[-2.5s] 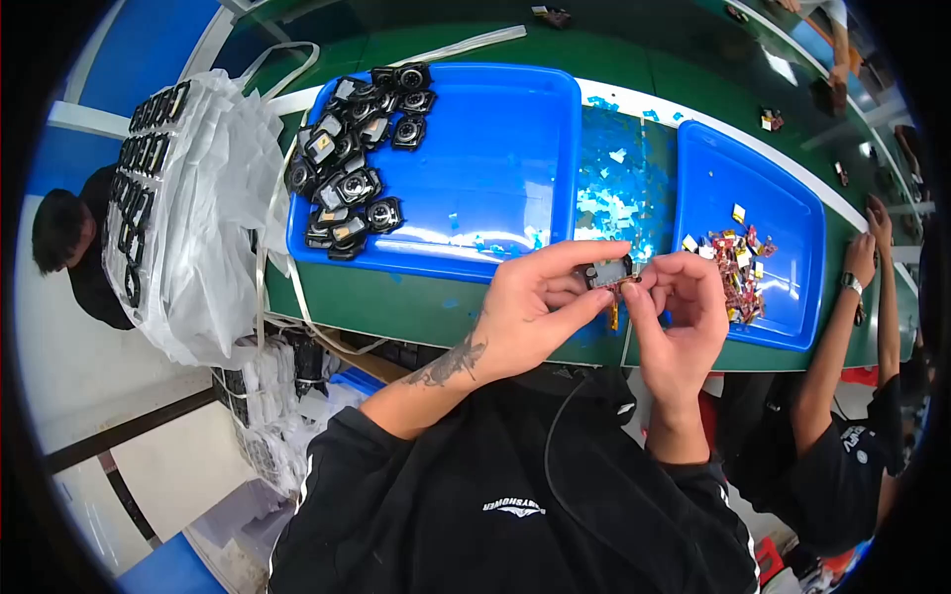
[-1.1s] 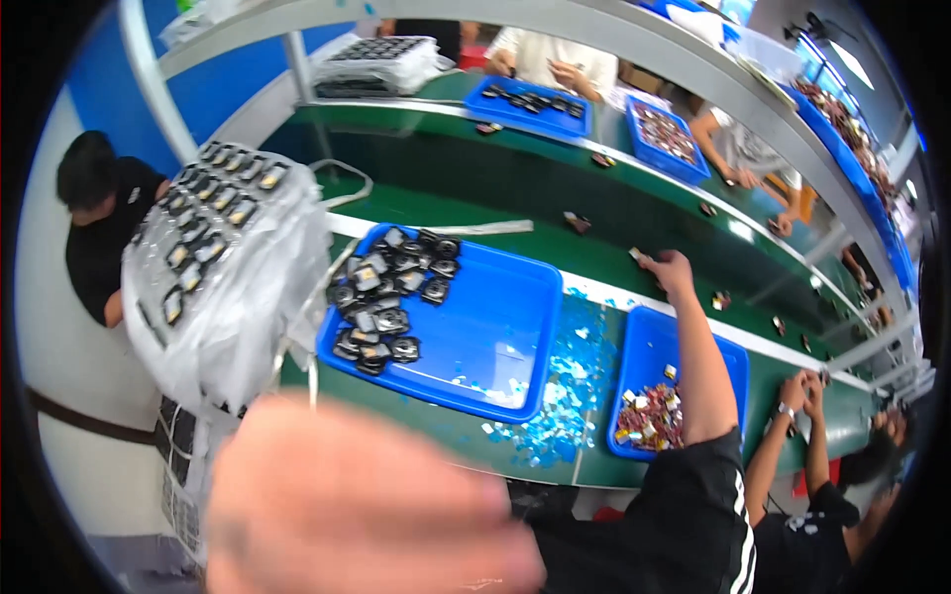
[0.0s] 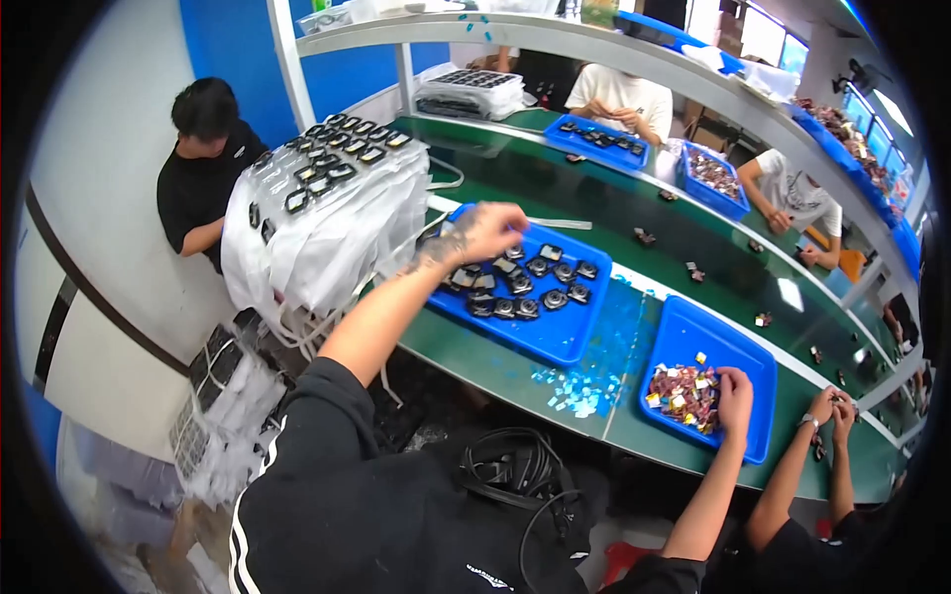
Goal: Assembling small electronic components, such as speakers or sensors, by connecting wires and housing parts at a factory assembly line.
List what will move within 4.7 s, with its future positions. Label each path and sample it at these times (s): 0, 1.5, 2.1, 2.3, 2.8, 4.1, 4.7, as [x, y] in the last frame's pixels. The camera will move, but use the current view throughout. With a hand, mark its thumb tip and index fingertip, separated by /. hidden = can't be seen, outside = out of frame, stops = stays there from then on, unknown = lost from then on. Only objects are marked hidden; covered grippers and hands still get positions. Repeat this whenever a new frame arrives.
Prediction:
black watch housing: hidden [588, 308] [596, 309] [597, 315] [596, 323] [621, 328] [604, 330]
red circuit board with battery: hidden [682, 364] [621, 331] [620, 342] [621, 330] [613, 348] [616, 351]
left hand: [521, 236]/[521, 230] [592, 313]/[602, 291] [611, 334]/[610, 329] [607, 343]/[609, 333] [612, 336]/[613, 334] [607, 341]/[627, 313] [604, 353]/[613, 339]
right hand: [726, 376]/[721, 373] [693, 361]/[693, 354] [628, 325]/[627, 327] [624, 325]/[624, 334] [621, 328]/[624, 323] [625, 340]/[633, 335] [622, 349]/[621, 352]

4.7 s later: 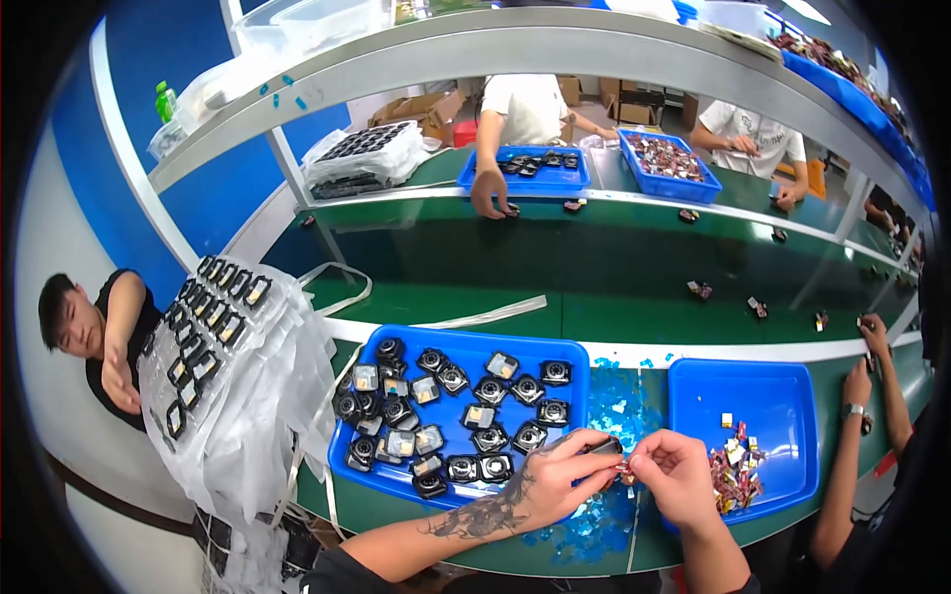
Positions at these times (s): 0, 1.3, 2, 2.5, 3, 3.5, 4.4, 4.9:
black watch housing: [602, 450] [600, 438] [679, 328] stops
red circuit board with battery: [624, 472] [598, 455] [671, 326] stops
black watch housing: hidden hidden hidden hidden [559, 398] [610, 443] [601, 445] [598, 454]
red circuit board with battery: hidden hidden hidden hidden [735, 408] [642, 475] [635, 469] [634, 473]
left hand: [608, 475]/[617, 456] [603, 454]/[617, 403] [497, 392]/[511, 349] [481, 372]/[483, 352] [570, 406]/[584, 370] [624, 491]/[622, 475] stops
right hand: [631, 460]/[631, 462] [611, 455]/[629, 409] [689, 302]/[696, 297] [744, 428]/[750, 415] [738, 423]/[749, 416] [646, 480]/[640, 471] [641, 461]/[639, 458] [641, 457]/[638, 467]

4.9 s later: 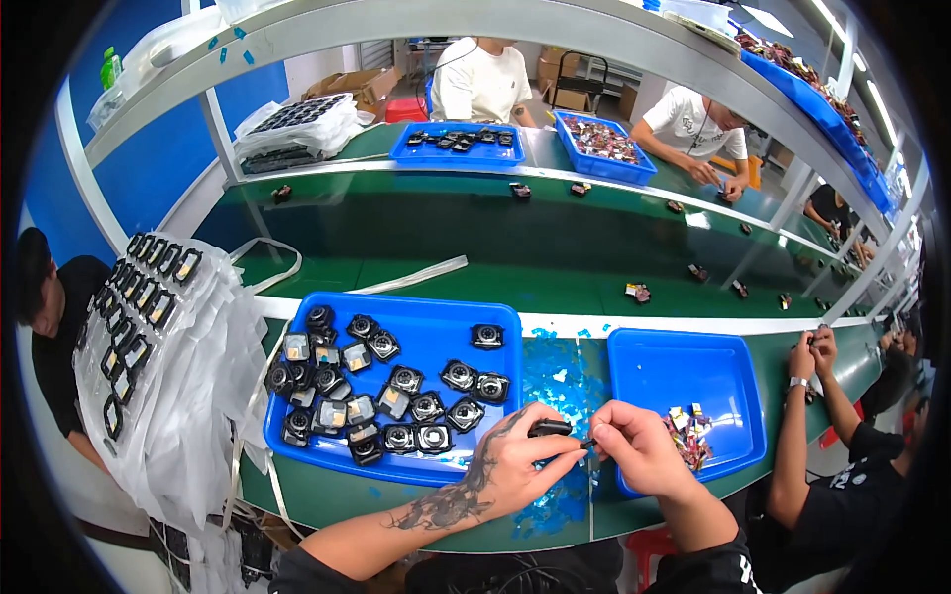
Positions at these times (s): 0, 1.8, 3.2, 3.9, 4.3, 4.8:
black watch housing: [550, 429] [561, 397] [569, 404] [577, 421] [572, 418] [580, 409]
red circuit board with battery: [588, 445] [567, 417] [582, 432] [565, 431] [566, 428] [568, 413]
left hand: [578, 458]/[574, 446] [558, 415]/[566, 378] [560, 435]/[581, 411] [574, 445]/[584, 404] [572, 442]/[582, 400] [555, 424]/[568, 380]
right hand: [594, 429]/[591, 440] [578, 411]/[577, 397] [593, 434]/[598, 422] [582, 436]/[601, 411] [584, 433]/[606, 406] [589, 419]/[602, 375]

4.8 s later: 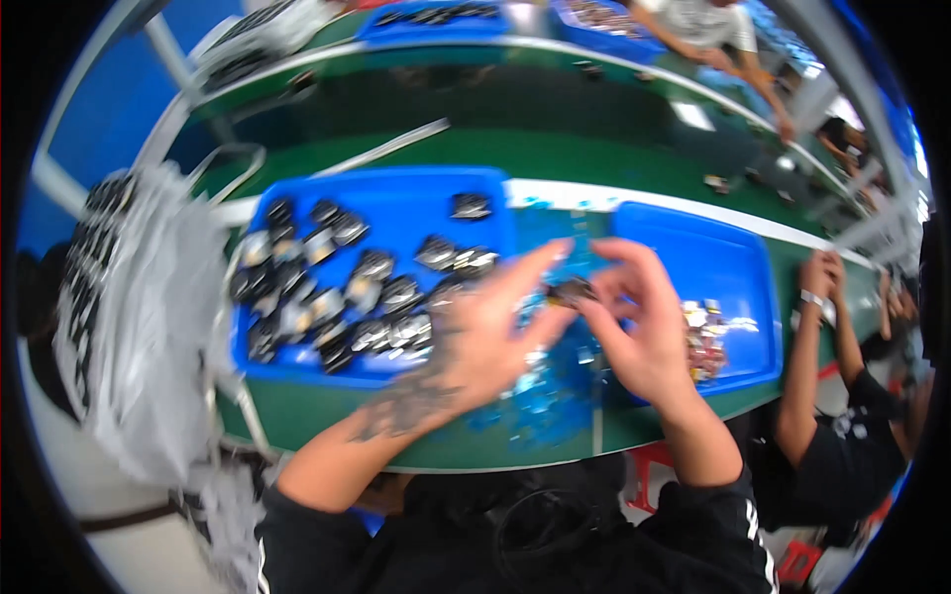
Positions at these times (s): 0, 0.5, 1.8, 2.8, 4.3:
black watch housing: [574, 293] [573, 139] [680, 158] stops
red circuit board with battery: [559, 297] [557, 133] [673, 148] stops
black watch housing: hidden hidden [521, 277] [529, 299] [534, 287]
red circuit board with battery: hidden hidden [696, 295] [566, 317] [568, 332]
left hand: [543, 312]/[556, 256] [419, 294]/[418, 247] [555, 331]/[570, 299] [561, 344]/[553, 333] [565, 336]/[560, 322]
right hand: [584, 306]/[598, 251] [549, 160]/[568, 148] [703, 290]/[702, 291] [570, 311]/[570, 304] [566, 294]/[569, 305]

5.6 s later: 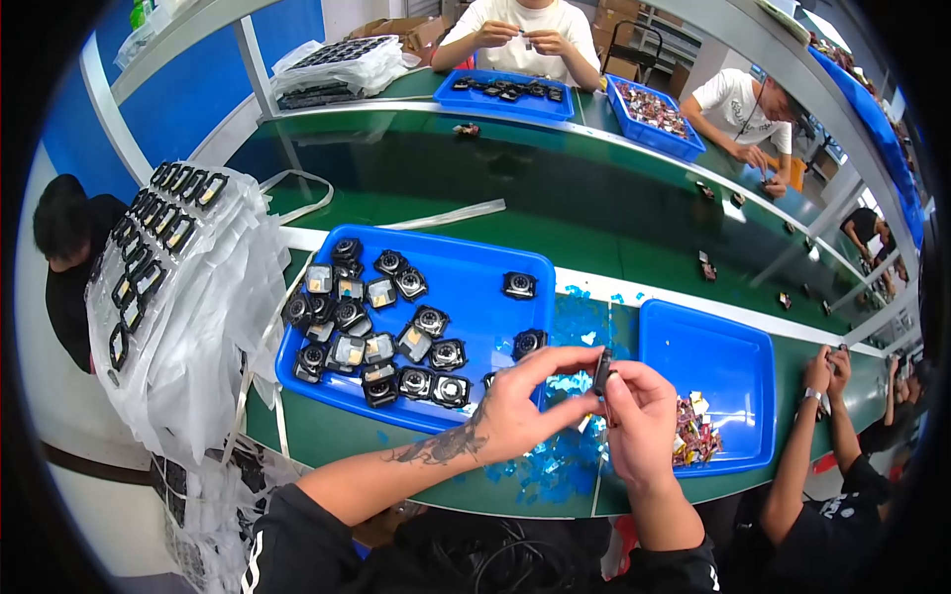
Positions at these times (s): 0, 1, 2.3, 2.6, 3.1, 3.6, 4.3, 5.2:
black watch housing: [602, 373] [590, 351] [594, 360] [591, 341] [584, 365] [590, 386] [593, 373] [593, 240]
red circuit board with battery: [600, 411] [591, 386] [595, 399] [606, 376] [598, 389] [593, 392] [586, 390] [583, 250]
left hand: [589, 402]/[590, 351] [576, 373]/[591, 344] [577, 386]/[591, 351] [573, 370]/[581, 322] [573, 396]/[593, 376] [586, 400]/[593, 396] [585, 398]/[601, 372] [420, 362]/[390, 325]
right hand: [607, 381]/[600, 367] [595, 370]/[600, 362] [592, 380]/[613, 378] [597, 370]/[624, 333] [608, 384]/[609, 374] [609, 397]/[613, 390] [602, 391]/[627, 362] [596, 250]/[605, 229]

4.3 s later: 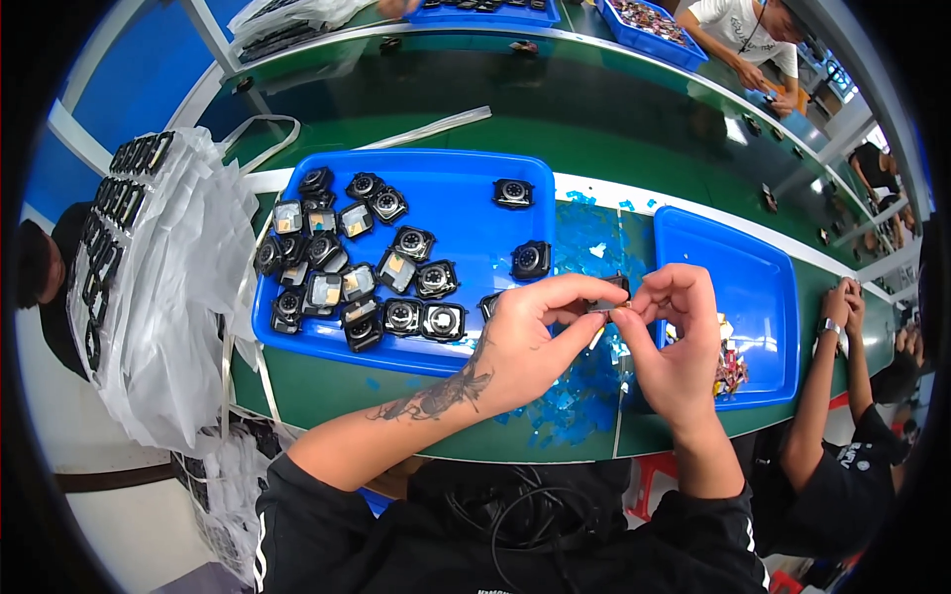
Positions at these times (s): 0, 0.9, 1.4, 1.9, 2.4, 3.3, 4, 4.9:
black watch housing: [609, 293] [595, 146] [668, 154] stops
red circuit board with battery: [603, 315] [584, 157] [699, 174] stops
black watch housing: hidden hidden [519, 261] [563, 306] [560, 285] [564, 301] [588, 305] [589, 313]
red circuit board with battery: hidden hidden hidden hidden hidden [726, 323] [614, 346] [622, 342]
left hand: [600, 324]/[618, 292] [410, 294]/[372, 256] [537, 270]/[524, 264] [573, 299]/[581, 284] [568, 293]/[578, 255] [581, 314]/[595, 288] [620, 370]/[628, 324] [610, 349]/[610, 335]
right hand: [619, 315]/[647, 280] [599, 157]/[608, 136] [538, 286]/[529, 278] [734, 332]/[740, 317] [747, 310]/[754, 297] [730, 326]/[726, 327] [623, 356]/[636, 333] [626, 340]/[639, 331]

